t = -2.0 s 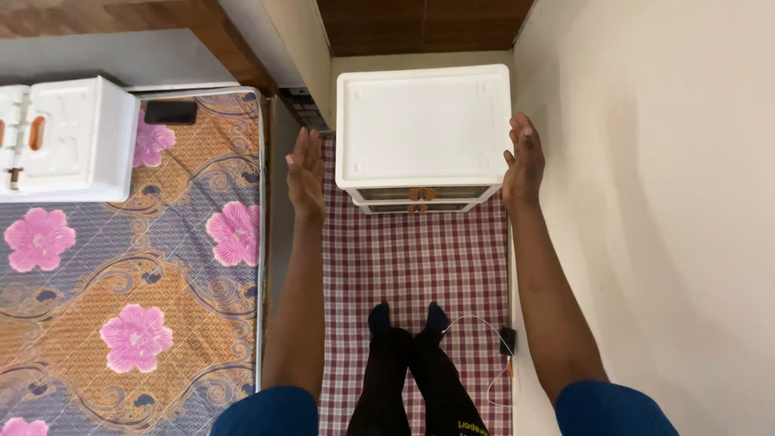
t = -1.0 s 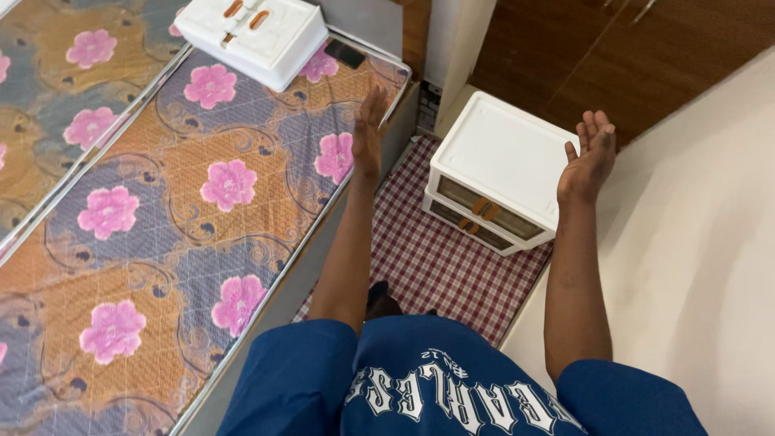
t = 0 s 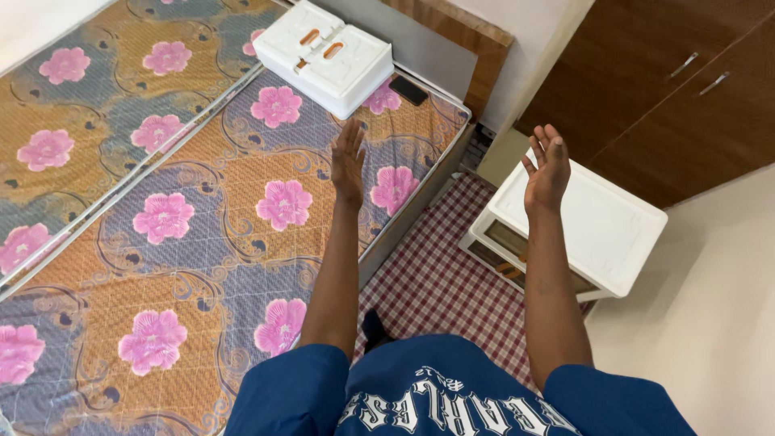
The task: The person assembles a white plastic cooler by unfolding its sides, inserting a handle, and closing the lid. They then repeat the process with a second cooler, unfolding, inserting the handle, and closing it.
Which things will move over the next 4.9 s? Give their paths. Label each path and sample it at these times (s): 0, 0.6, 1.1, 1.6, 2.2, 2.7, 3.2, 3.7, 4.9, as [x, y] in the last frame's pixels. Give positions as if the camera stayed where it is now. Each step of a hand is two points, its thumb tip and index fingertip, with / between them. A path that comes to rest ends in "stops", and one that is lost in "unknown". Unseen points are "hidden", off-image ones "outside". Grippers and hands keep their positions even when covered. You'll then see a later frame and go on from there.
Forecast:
left hand: [332, 144]/[349, 119] [296, 123]/[315, 102] [294, 128]/[310, 107] [297, 134]/[309, 110] [292, 146]/[300, 116] [293, 150]/[293, 127] [296, 142]/[297, 125] [305, 112]/[306, 102] [335, 105]/[339, 110]
right hand: [560, 140]/[549, 127] [508, 111]/[501, 103] [479, 91]/[472, 83] [489, 91]/[479, 84] [485, 74]/[473, 66] [452, 73]/[443, 64] [427, 74]/[422, 71] [407, 61]/[403, 65] [393, 102]/[393, 122]

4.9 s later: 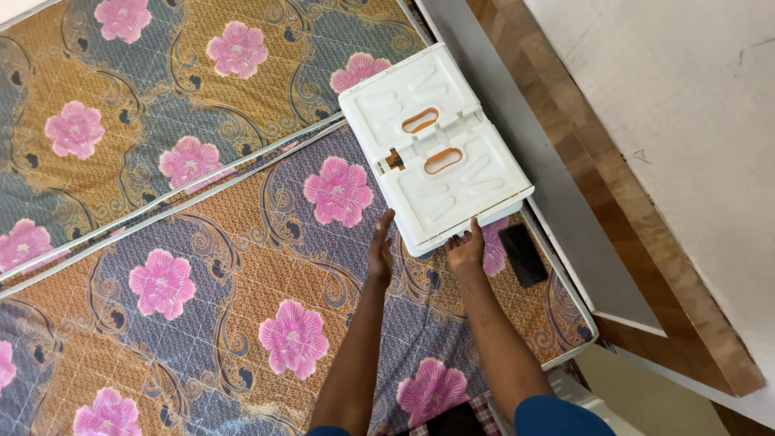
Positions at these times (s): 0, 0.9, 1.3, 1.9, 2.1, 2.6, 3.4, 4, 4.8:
white foldable cooler box with orange handles: [434, 145] [422, 136] [420, 134] [424, 132] [422, 135] [436, 141] [396, 171] [354, 213] [382, 271]
left hand: [377, 226]/[387, 210] [383, 222]/[393, 219] [385, 226]/[393, 223] [401, 223]/[394, 219] [399, 225]/[393, 221] [395, 215]/[391, 213] [346, 257]/[353, 245] [317, 260]/[335, 245] [362, 289]/[359, 278]
right hand: [475, 217]/[463, 227] [441, 205]/[441, 215] [444, 203]/[445, 209] [441, 210]/[439, 213] [438, 214]/[440, 214] [452, 215]/[453, 216] [448, 236]/[456, 230] [438, 285]/[440, 266] [452, 317]/[455, 296]

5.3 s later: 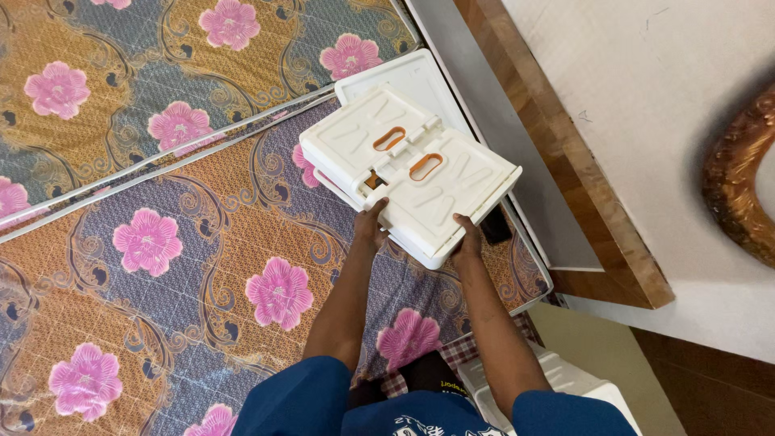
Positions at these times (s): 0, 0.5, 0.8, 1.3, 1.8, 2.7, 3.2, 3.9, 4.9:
white foldable cooler box with orange handles: [408, 167] [410, 162] [414, 167] [405, 150] [377, 174] [291, 271] [239, 309] [242, 293] [250, 253]
white rectangular plastic frame: [408, 188] [408, 182] [413, 199] [414, 202] [440, 206] stops
left hand: [386, 199]/[380, 203] [395, 187]/[386, 194] [395, 191]/[385, 198] [388, 195]/[382, 198] [303, 236]/[321, 214] [229, 358]/[252, 319] [187, 413]/[210, 371] [219, 377]/[225, 359] [242, 314]/[237, 309]
right hand: [456, 215]/[456, 207] [463, 209]/[461, 208] [466, 206]/[471, 211] [467, 212]/[478, 203] [476, 285]/[483, 244] [421, 371]/[417, 312] [367, 377]/[367, 323] [346, 331]/[349, 285] [328, 254]/[331, 224]

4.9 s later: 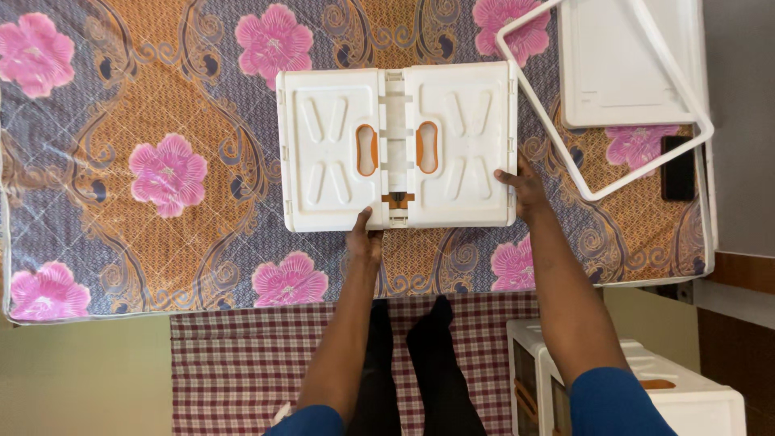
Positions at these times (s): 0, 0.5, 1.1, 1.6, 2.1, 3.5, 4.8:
white foldable cooler box with orange handles: [397, 148] [389, 134] [372, 111] [373, 109] [373, 110] [374, 100] [386, 113]
left hand: [368, 211]/[359, 204] [364, 192]/[352, 193] [363, 174]/[341, 169] [371, 166]/[351, 138] [370, 170]/[350, 138] [353, 152]/[332, 122] [276, 167]/[273, 149]
right hand: [495, 175]/[504, 143] [475, 158]/[489, 133] [387, 149]/[417, 117] [376, 157]/[418, 117] [375, 156]/[419, 118] [411, 137]/[429, 111] [498, 154]/[516, 132]

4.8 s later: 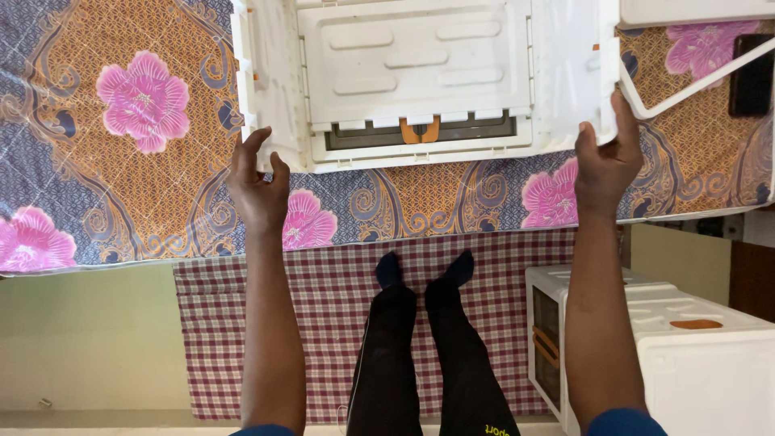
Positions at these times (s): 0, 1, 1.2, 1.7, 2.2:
white foldable cooler box with orange handles: [421, 73] [421, 77] [421, 76] [437, 74] [437, 74]
left hand: [271, 155]/[265, 131] [273, 154]/[267, 129] [273, 153]/[264, 132] [380, 189]/[362, 154] [389, 162]/[377, 138]
right hand: [583, 127]/[615, 93] [593, 126]/[625, 100] [587, 131]/[619, 101] [621, 161]/[636, 144] [518, 127]/[485, 126]

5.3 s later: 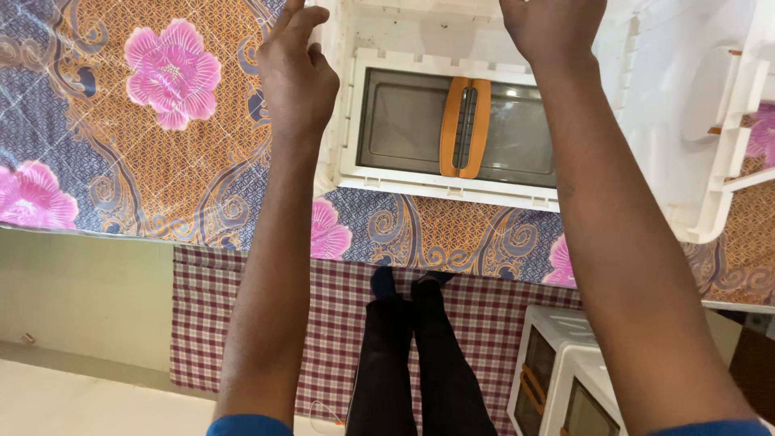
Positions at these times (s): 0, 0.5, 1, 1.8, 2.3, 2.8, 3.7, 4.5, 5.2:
white foldable cooler box with orange handles: [509, 85] [471, 90] [456, 103] [434, 88] [450, 95] [465, 103] [466, 120] [456, 127] [505, 164]
left hand: [308, 50]/[318, 14] [303, 67]/[297, 30] [445, 49]/outside [497, 46]/outside [479, 63]/outside [456, 109]/[431, 59] [455, 144]/[442, 91] [443, 165]/[430, 112] [474, 206]/[470, 157]

